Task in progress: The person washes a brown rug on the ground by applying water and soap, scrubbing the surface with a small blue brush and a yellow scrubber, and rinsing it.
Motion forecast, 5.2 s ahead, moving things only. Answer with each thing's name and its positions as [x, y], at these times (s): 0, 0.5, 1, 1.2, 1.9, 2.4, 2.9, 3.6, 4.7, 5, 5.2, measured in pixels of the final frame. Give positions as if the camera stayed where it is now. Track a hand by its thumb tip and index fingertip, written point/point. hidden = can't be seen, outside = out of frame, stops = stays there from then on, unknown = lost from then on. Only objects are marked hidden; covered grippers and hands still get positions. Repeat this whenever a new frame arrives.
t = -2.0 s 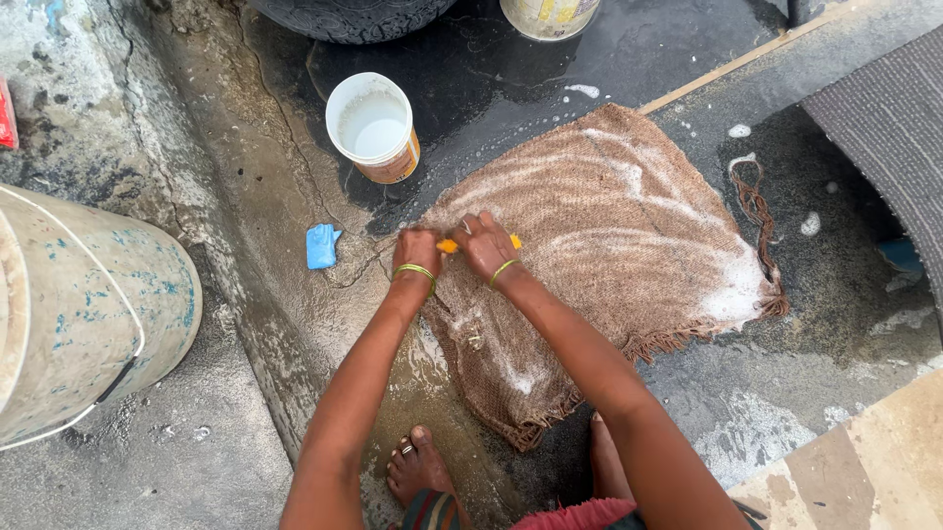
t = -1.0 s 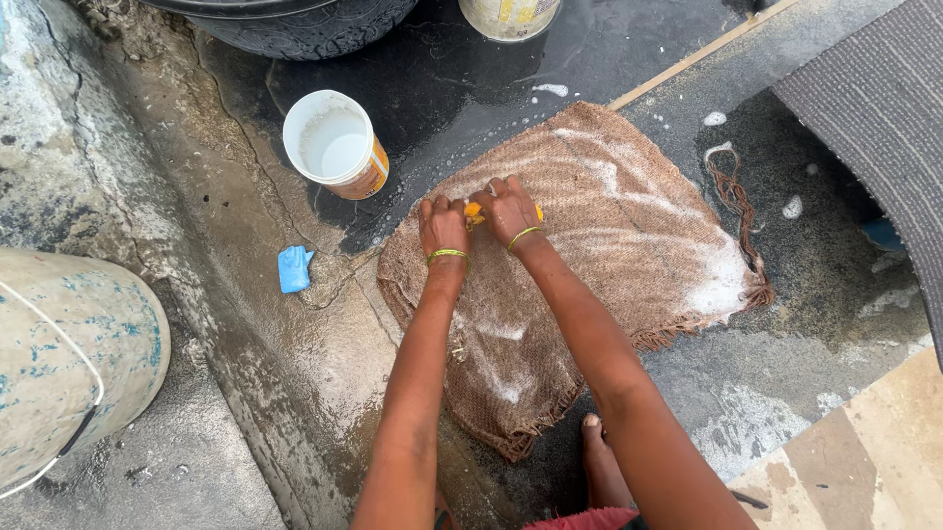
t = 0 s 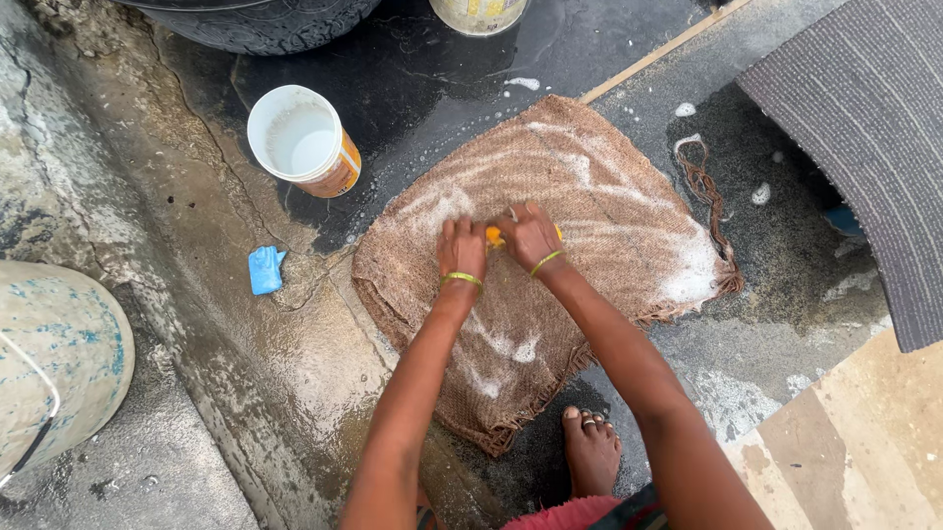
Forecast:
yellow scrubber: [501, 236] [514, 265] [537, 325] [537, 328] [541, 338] [605, 359] [601, 289] [572, 317] [563, 342] [549, 311] [530, 229]
left hand: [476, 252]/[479, 232] [491, 268]/[494, 259] [509, 336]/[515, 320] [511, 333]/[518, 312] [504, 339]/[518, 325] [576, 359]/[587, 343] [579, 296]/[588, 274] [547, 321]/[557, 309] [538, 344]/[543, 333] [521, 313]/[529, 306] [507, 238]/[512, 224]
right hand: [505, 229]/[494, 223] [516, 269]/[510, 258] [557, 325]/[537, 306] [558, 343]/[536, 342] [559, 347]/[545, 336] [636, 371]/[618, 358] [638, 306]/[618, 290] [600, 324]/[584, 312] [589, 345]/[576, 333] [581, 307]/[562, 299] [559, 228]/[540, 221]

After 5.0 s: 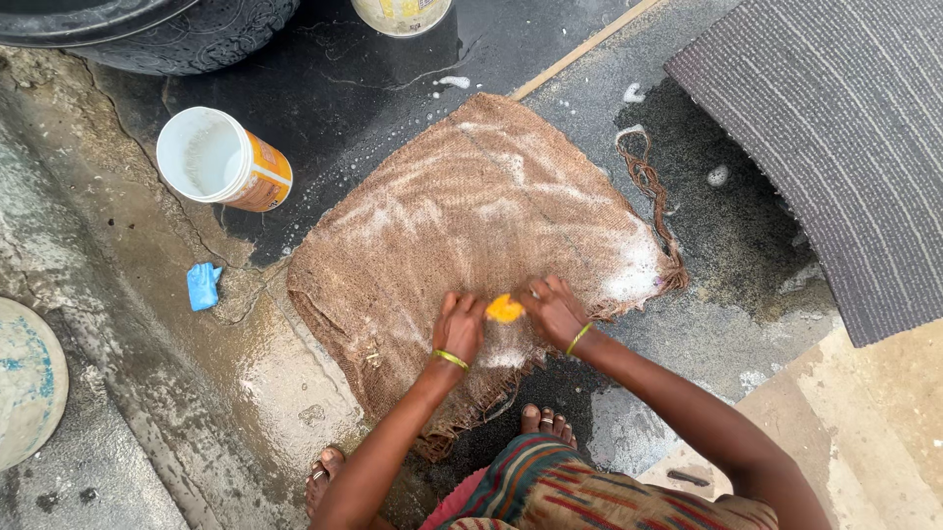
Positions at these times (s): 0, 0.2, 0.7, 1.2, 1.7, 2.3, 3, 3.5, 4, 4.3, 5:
yellow scrubber: [504, 309] [482, 227] [506, 316] [497, 284] [476, 227] [507, 340] [505, 246] [534, 327] [536, 208] [562, 279] [564, 204]
left hand: [477, 312]/[485, 305] [460, 237]/[464, 223] [482, 321]/[489, 311] [468, 295]/[477, 280] [459, 235]/[456, 223] [480, 347]/[489, 333] [477, 258]/[485, 244] [503, 335]/[513, 323] [512, 218]/[514, 204] [535, 290]/[541, 275] [536, 220]/[543, 204]
right hand: [536, 304]/[516, 297] [511, 224]/[491, 219] [532, 321]/[518, 310] [531, 281]/[506, 271] [502, 228]/[487, 215] [543, 344]/[517, 331] [534, 251]/[517, 240] [562, 331]/[544, 316] [564, 215]/[547, 198] [586, 289]/[572, 275] [590, 199]/[572, 193]

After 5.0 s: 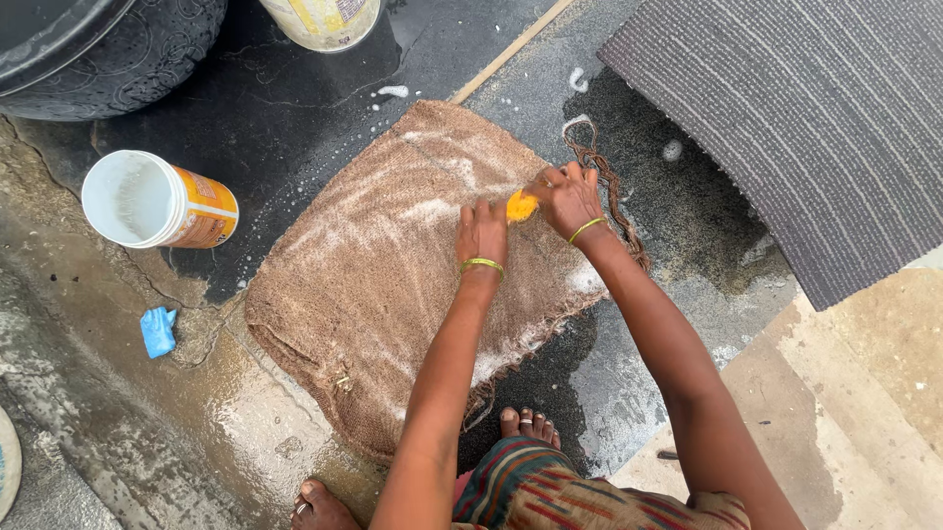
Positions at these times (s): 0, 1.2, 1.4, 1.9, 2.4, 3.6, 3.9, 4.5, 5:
yellow scrubber: [520, 206] [557, 224] [594, 257] [567, 263] [476, 340] [409, 363] [425, 452] [416, 412] [370, 322]
left hand: [494, 225]/[500, 208] [531, 243]/[532, 227] [567, 275]/[568, 264] [527, 280]/[542, 263] [447, 355]/[452, 337] [377, 379]/[385, 365] [392, 470]/[400, 447] [388, 432]/[392, 412] [343, 352]/[347, 324]
right hand: [545, 199]/[526, 195] [578, 221]/[562, 214] [614, 258]/[601, 251] [586, 268]/[577, 254] [501, 343]/[490, 332] [440, 359]/[418, 354] [451, 445]/[430, 441] [442, 403]/[422, 400] [396, 312]/[376, 303]

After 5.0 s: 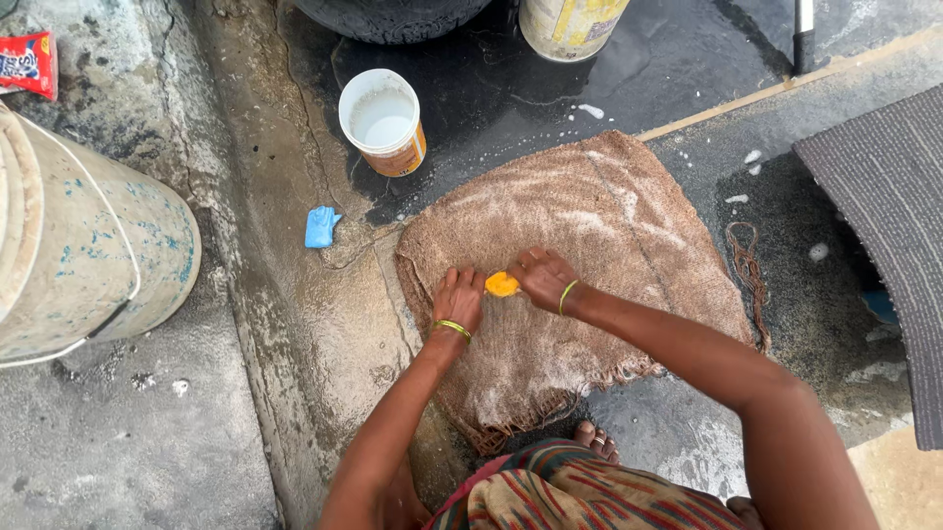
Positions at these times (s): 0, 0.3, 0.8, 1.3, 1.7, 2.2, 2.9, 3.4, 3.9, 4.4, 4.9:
yellow scrubber: [501, 284] [461, 251] [463, 294] [437, 198] [491, 279] [515, 289] [500, 167] [518, 211] [555, 295] [557, 303] [554, 220]
left hand: [467, 300]/[480, 279] [432, 268]/[439, 247] [431, 309]/[444, 289] [418, 217]/[418, 203] [455, 293]/[467, 277] [482, 292]/[492, 283] [481, 178]/[482, 165] [493, 218]/[502, 202] [523, 298]/[534, 290] [531, 305]/[541, 293] [524, 223]/[535, 215]
right hand: [529, 284]/[515, 270] [490, 248]/[472, 237] [484, 297]/[471, 288] [458, 198]/[444, 186] [513, 281]/[500, 268] [534, 293]/[525, 279] [522, 169]/[510, 155] [541, 221]/[531, 202] [576, 306]/[568, 290] [583, 309]/[572, 293] [577, 228]/[566, 210]

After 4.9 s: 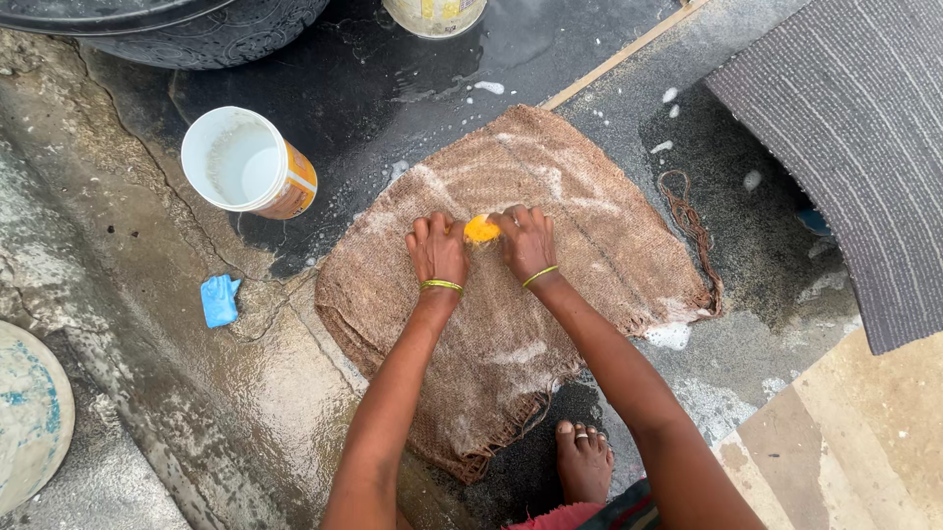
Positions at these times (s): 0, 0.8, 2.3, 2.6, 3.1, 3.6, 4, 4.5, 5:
brown woven rug: [501, 272] [501, 272] [501, 272] [501, 272] [501, 272] [511, 292] [538, 328] [544, 339] [536, 342]
yellow scrubber: [482, 230] [461, 154] [535, 293] [530, 293] [518, 318] [514, 300] [530, 272] [557, 228] [493, 262]
left hand: [449, 240]/[459, 228] [438, 171]/[440, 159] [500, 298]/[510, 285] [499, 303]/[508, 287] [431, 268]/[412, 252] [366, 300]/[367, 267] [390, 435]/[433, 403] [447, 496]/[454, 484] outside/[459, 529]
right hand: [508, 234]/[492, 218] [484, 156]/[471, 140] [563, 290]/[543, 279] [557, 293]/[541, 280] [555, 322]/[533, 303] [524, 319]/[520, 290] [546, 285]/[501, 242] [560, 226]/[510, 187] [489, 262]/[434, 252]

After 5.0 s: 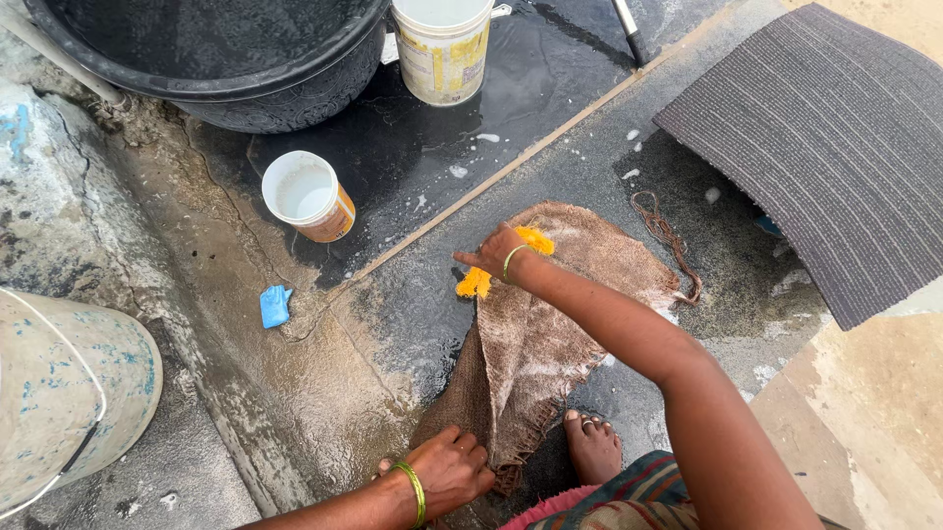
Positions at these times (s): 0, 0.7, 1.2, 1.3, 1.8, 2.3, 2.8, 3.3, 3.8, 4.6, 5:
brown woven rug: [538, 331] [526, 265] [520, 203] [510, 233] [508, 249] stops
yellow scrubber: [498, 265] [609, 123] [717, 190] [688, 248] [475, 329] [434, 367] [400, 283] [433, 364] [445, 315] [477, 373] [472, 299]
left hand: [468, 487]/[465, 476] [366, 303]/[378, 295] [403, 324]/[425, 309] [425, 364]/[444, 351] [446, 405]/[442, 382] [423, 381]/[422, 363] [392, 290]/[390, 278] [416, 373]/[423, 361] [419, 334]/[430, 317] [464, 386]/[468, 371] [446, 386]/[454, 364]
right hand: [495, 266]/[448, 258] [597, 124]/[620, 110] [698, 192]/[721, 179] [674, 245]/[694, 234] [481, 341]/[470, 309] [454, 377]/[437, 369] [417, 278]/[399, 271] [449, 361]/[435, 358] [461, 321]/[450, 314] [496, 371]/[480, 360] [492, 313]/[487, 294]

